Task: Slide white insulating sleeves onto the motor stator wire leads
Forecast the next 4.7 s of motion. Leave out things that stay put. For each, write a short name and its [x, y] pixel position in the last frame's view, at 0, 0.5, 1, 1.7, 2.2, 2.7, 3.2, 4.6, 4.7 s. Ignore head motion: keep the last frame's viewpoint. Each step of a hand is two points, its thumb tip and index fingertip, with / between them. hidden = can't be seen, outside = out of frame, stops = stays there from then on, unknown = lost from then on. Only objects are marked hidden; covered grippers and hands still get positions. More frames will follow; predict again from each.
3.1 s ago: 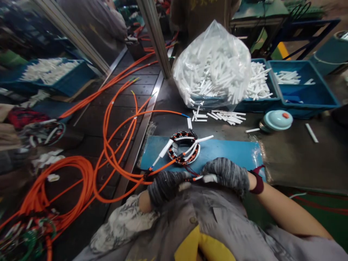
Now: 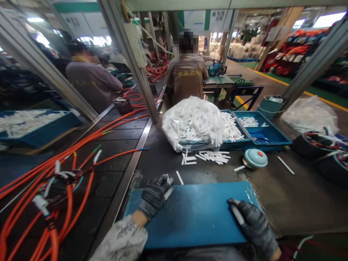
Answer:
white insulating sleeve: [167, 177] [167, 177] [172, 176] [186, 175] stops
left hand: [170, 187]/[173, 180] [177, 195]/[181, 188] [179, 200]/[184, 187] [178, 195]/[182, 185] [179, 197]/[183, 189] stops

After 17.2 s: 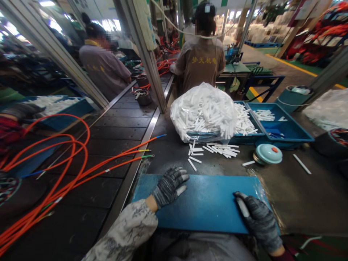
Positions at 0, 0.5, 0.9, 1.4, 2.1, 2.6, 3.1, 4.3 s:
bunch of orange wire leads: [88, 175] [88, 175] [88, 175] [88, 175] [81, 189] [79, 177] [74, 187] [74, 187]
left hand: [185, 185]/[189, 178] [184, 184]/[189, 178] [184, 184]/[189, 178] [182, 181]/[186, 174] [136, 170]/[133, 163] [130, 159]/[125, 154] [151, 162]/[156, 155] [151, 160]/[154, 154]

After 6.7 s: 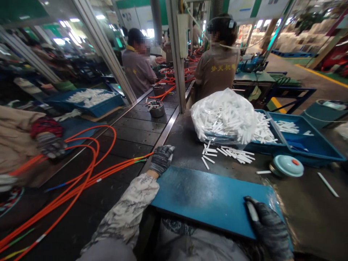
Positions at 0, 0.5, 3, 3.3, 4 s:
motor stator with orange leads: [157, 109] [157, 109] [157, 149] [177, 166] [189, 175]
bunch of orange wire leads: [92, 180] [94, 196] [59, 249] stops
left hand: [171, 154]/[174, 148] [172, 153]/[172, 145] [162, 168]/[168, 153] [182, 184]/[187, 172] [171, 190]/[174, 174]

